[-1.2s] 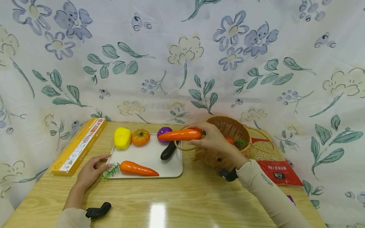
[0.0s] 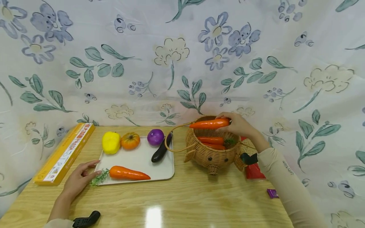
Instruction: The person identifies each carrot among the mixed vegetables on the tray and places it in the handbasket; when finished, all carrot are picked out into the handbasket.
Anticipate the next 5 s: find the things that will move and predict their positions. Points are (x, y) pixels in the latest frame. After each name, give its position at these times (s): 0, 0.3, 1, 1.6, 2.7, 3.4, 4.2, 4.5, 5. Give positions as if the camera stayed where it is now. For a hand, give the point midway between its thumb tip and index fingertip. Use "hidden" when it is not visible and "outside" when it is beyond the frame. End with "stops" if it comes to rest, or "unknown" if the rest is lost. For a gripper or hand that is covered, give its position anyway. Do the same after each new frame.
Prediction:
orange toy carrot with green leaves: (211, 124) (215, 125) (210, 128) (207, 133) (208, 133) (208, 135) (209, 137) stops
right hand: (212, 125) (217, 125) (210, 129) (207, 134) (209, 132) (209, 135) (206, 134) (204, 127) (181, 128)

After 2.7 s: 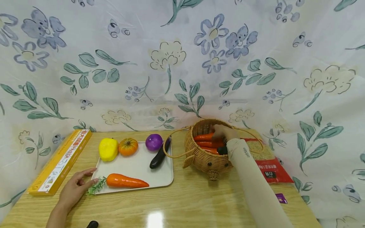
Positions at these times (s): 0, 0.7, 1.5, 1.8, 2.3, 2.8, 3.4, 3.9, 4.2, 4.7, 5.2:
orange toy carrot with green leaves: (125, 182) (125, 182) (125, 182) (125, 182) (125, 182) (125, 182) (125, 181) (130, 180) (137, 174) stops
right hand: (208, 136) (208, 139) (206, 137) (203, 130) (179, 132) (128, 170) (105, 187) (105, 182) (112, 174) (122, 168) (122, 168)

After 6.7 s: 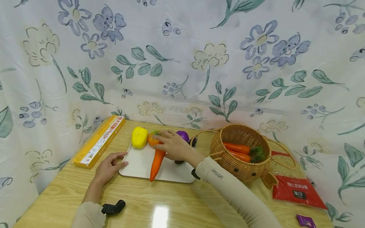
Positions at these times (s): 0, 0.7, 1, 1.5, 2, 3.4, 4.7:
orange toy carrot with green leaves: (158, 160) (167, 152) (173, 150) (193, 148) (214, 142) (245, 132) (236, 139)
right hand: (154, 152) (167, 152) (174, 150) (193, 148) (213, 143) (244, 133) (232, 139)

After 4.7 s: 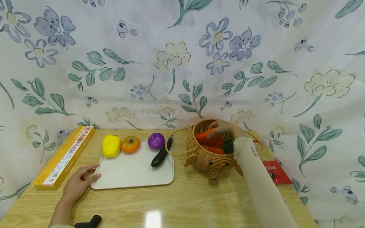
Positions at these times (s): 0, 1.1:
orange toy carrot with green leaves: (208, 134) (208, 142)
right hand: (205, 135) (207, 143)

